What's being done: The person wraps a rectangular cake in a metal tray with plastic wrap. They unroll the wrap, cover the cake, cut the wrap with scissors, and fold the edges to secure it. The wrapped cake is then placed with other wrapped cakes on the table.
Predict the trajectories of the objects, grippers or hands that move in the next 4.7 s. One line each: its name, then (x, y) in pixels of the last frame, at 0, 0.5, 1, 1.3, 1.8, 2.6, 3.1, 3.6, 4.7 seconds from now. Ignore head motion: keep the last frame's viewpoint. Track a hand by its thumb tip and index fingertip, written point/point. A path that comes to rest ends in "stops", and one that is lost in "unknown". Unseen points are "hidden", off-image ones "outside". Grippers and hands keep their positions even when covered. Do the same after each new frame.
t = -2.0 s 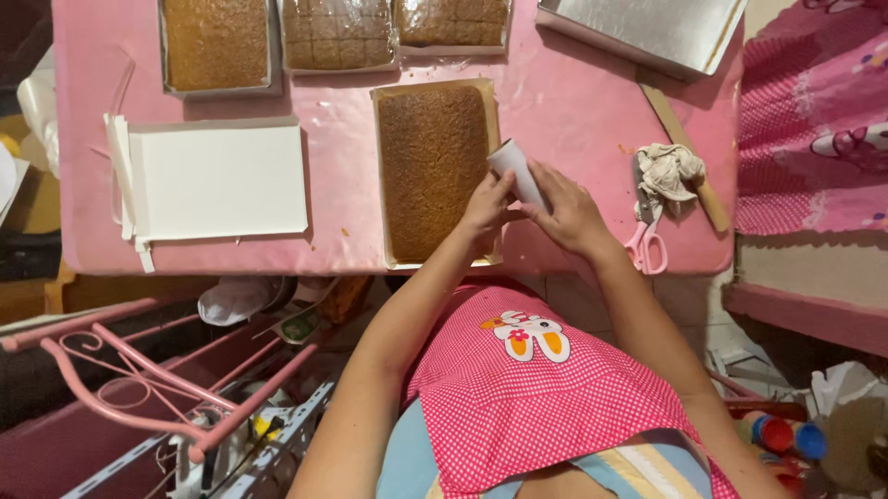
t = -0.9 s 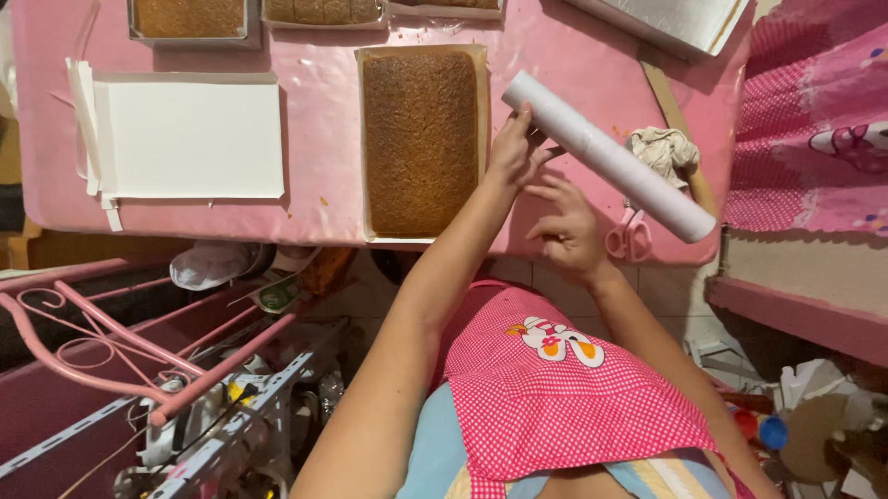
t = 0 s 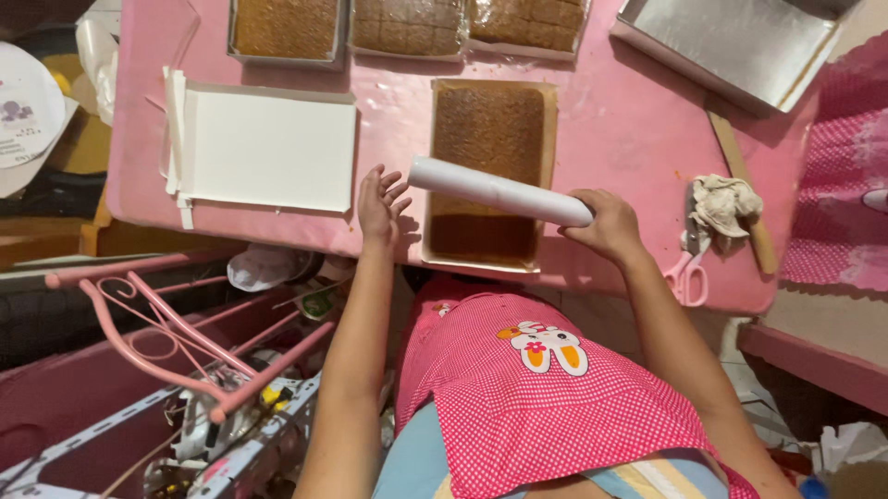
roll of plastic wrap: (502, 193) (572, 105) (610, 44) (615, 30) (600, 38) (595, 36) (553, 154) (503, 188) (499, 197)
left hand: (374, 172)/(380, 164) (426, 93)/(421, 93) (434, 103)/(432, 78) (441, 107)/(443, 95) (436, 106)/(443, 82) (433, 123)/(431, 86) (477, 129)/(462, 98) (433, 160)/(406, 137) (427, 219)/(428, 185)
right hand: (565, 235)/(566, 195) (548, 182)/(568, 172) (562, 109)/(571, 109) (562, 95)/(574, 87) (563, 104)/(570, 91) (560, 111)/(565, 99) (577, 225)/(576, 200) (573, 243)/(569, 201) (564, 201)/(568, 180)

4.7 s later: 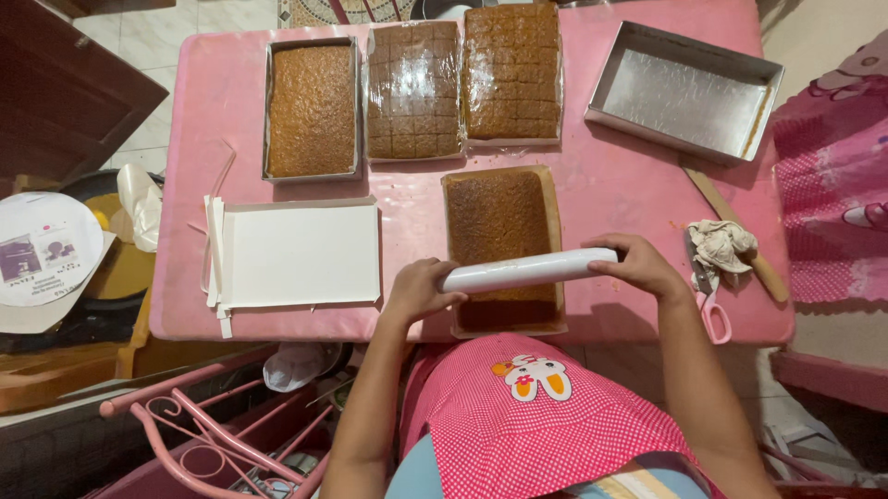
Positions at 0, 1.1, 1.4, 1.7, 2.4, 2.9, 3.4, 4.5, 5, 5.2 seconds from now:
roll of plastic wrap: (527, 270) (498, 276) (486, 272) (488, 270) (513, 253) (539, 259) (534, 264) (521, 262) stops
left hand: (465, 299)/(460, 268) (436, 301)/(431, 268) (425, 301)/(419, 268) (426, 299)/(420, 268) (456, 296)/(444, 263) (481, 310)/(470, 278) (481, 314)/(470, 289) (467, 313)/(457, 285) stops
right hand: (587, 266)/(585, 246) (577, 268)/(566, 251) (565, 264)/(552, 247) (569, 253)/(555, 243) (576, 245)/(580, 221) (600, 250)/(606, 239) (596, 242)/(595, 237) (582, 241)/(581, 239) (586, 242)/(589, 245) (583, 242)/(589, 242)

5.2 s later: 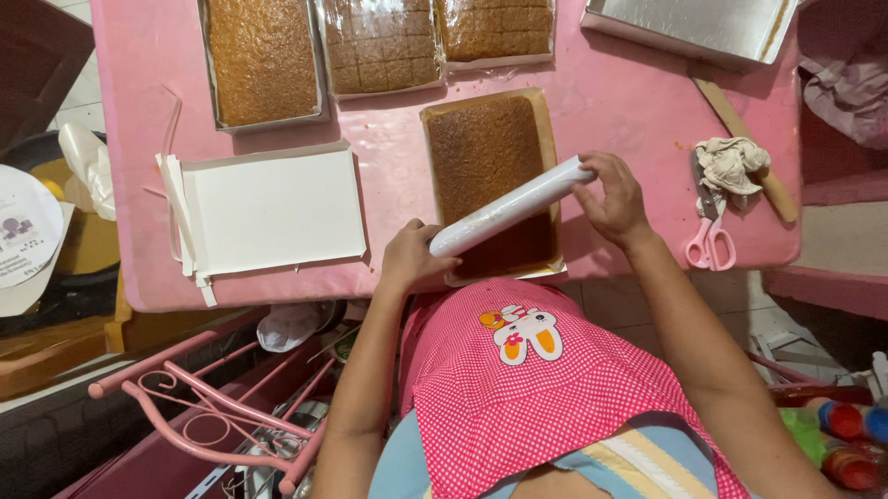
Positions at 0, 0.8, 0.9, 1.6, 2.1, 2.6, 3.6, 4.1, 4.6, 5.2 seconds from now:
roll of plastic wrap: (509, 207) (512, 198) (512, 197) (523, 203) (524, 205) (532, 201) (532, 201) (535, 194) (560, 195) (553, 195)
left hand: (458, 265)/(444, 235) (457, 256)/(444, 225) (458, 255)/(445, 224) (463, 259)/(452, 226) (465, 259)/(454, 226) (472, 256)/(461, 220) (467, 255)/(458, 215) (470, 248)/(461, 213) (498, 254)/(486, 219) (502, 269)/(485, 233)
right hand: (581, 174)/(587, 174) (556, 200)/(575, 173) (556, 193)/(569, 169) (548, 198)/(552, 196) (554, 206)/(562, 203) (533, 210)/(535, 206) (516, 234)/(518, 230) (510, 227)/(514, 224) (530, 222)/(535, 220) (524, 234)/(530, 231)

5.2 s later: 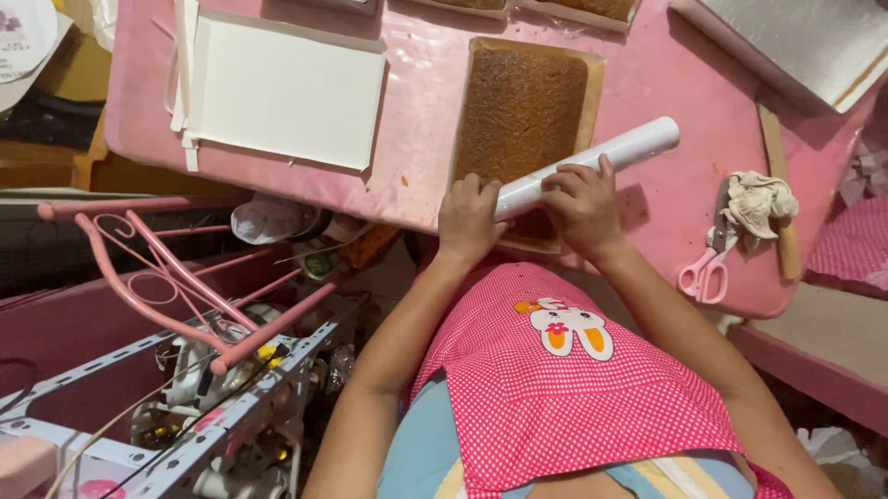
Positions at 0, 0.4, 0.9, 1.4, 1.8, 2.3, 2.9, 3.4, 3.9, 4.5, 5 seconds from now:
roll of plastic wrap: (580, 171) (565, 191) (530, 206) (545, 205) (559, 208) (552, 207) (540, 208) (520, 204) (524, 202) (521, 214) (518, 217)
left hand: (501, 231)/(498, 188) (466, 229)/(472, 185) (441, 190)/(427, 167) (455, 179)/(434, 169) (453, 172)/(453, 165) (456, 175)/(452, 174) (454, 180)/(451, 178) (449, 175)/(448, 176) (460, 182)/(455, 182) (456, 201)/(452, 196) (450, 197)/(439, 196)
right hand: (536, 201)/(543, 200) (526, 223)/(517, 164) (513, 229)/(519, 186) (528, 227)/(539, 183) (541, 228)/(548, 185) (533, 230)/(538, 191) (519, 227)/(526, 189) (501, 227)/(503, 179) (482, 186)/(483, 185) (480, 195)/(484, 196) (473, 196)/(472, 196)

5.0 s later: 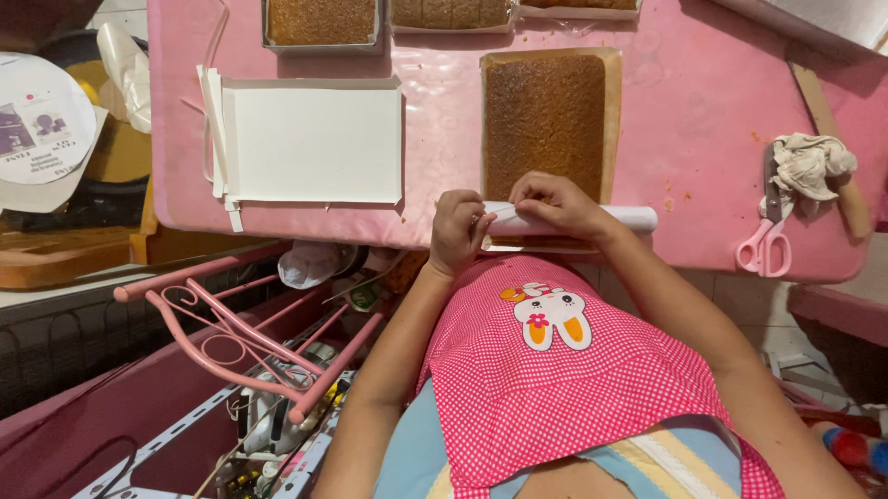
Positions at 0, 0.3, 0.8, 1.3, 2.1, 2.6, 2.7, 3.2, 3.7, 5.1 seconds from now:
roll of plastic wrap: (566, 220) (561, 215) (553, 215) (551, 213) (559, 209) (566, 206) (573, 204) (586, 205) (565, 213) (562, 209)
left hand: (495, 213)/(483, 214) (482, 202)/(471, 209) (471, 195)/(463, 202) (468, 193)/(461, 200) (466, 187)/(466, 186) (481, 192)/(470, 198) (489, 195)/(479, 204) (502, 185)/(491, 177) (503, 204)/(485, 188) (476, 186)/(470, 198)
right hand: (516, 207)/(514, 207) (512, 193)/(510, 193) (630, 198)/(630, 187) (630, 213)/(630, 202) (637, 216)/(641, 203) (656, 201)/(656, 198) (662, 194)/(666, 193) (659, 183)/(663, 172) (642, 200)/(641, 193) (649, 183)/(649, 182)

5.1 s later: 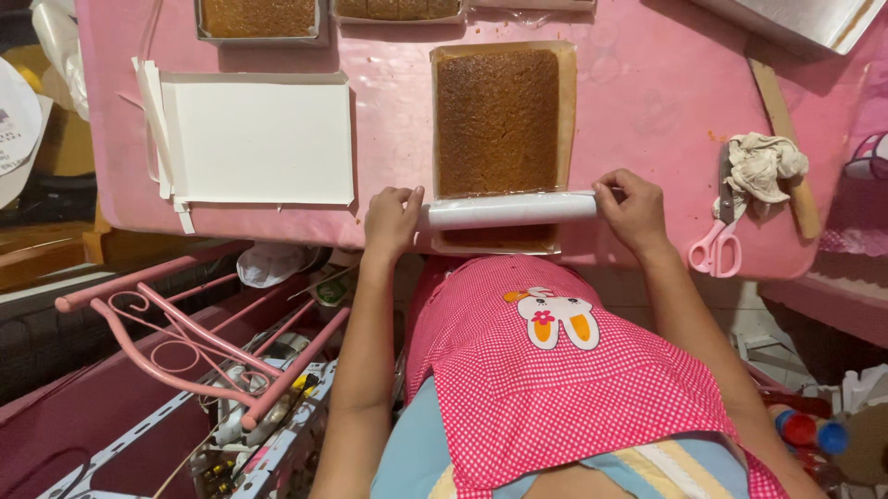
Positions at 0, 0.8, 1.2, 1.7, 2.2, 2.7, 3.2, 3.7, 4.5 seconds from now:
roll of plastic wrap: (511, 211) (520, 186) (531, 184) (526, 168) (528, 153) (537, 171) (530, 173) (515, 157) (511, 131)
left hand: (423, 188)/(420, 199) (414, 167)/(419, 171) (429, 156)/(432, 156) (453, 181)/(457, 164) (449, 160)/(441, 157) (441, 163)/(422, 138) (451, 195)/(439, 148) (411, 177)/(410, 163) (414, 29)/(416, 30)
right hand: (598, 185)/(598, 184) (616, 168)/(612, 172) (626, 142)/(625, 152) (632, 102)/(630, 106) (642, 101)/(640, 104) (654, 108)/(656, 117) (658, 111)/(658, 116) (655, 107)/(653, 110) (619, 12)/(614, 17)

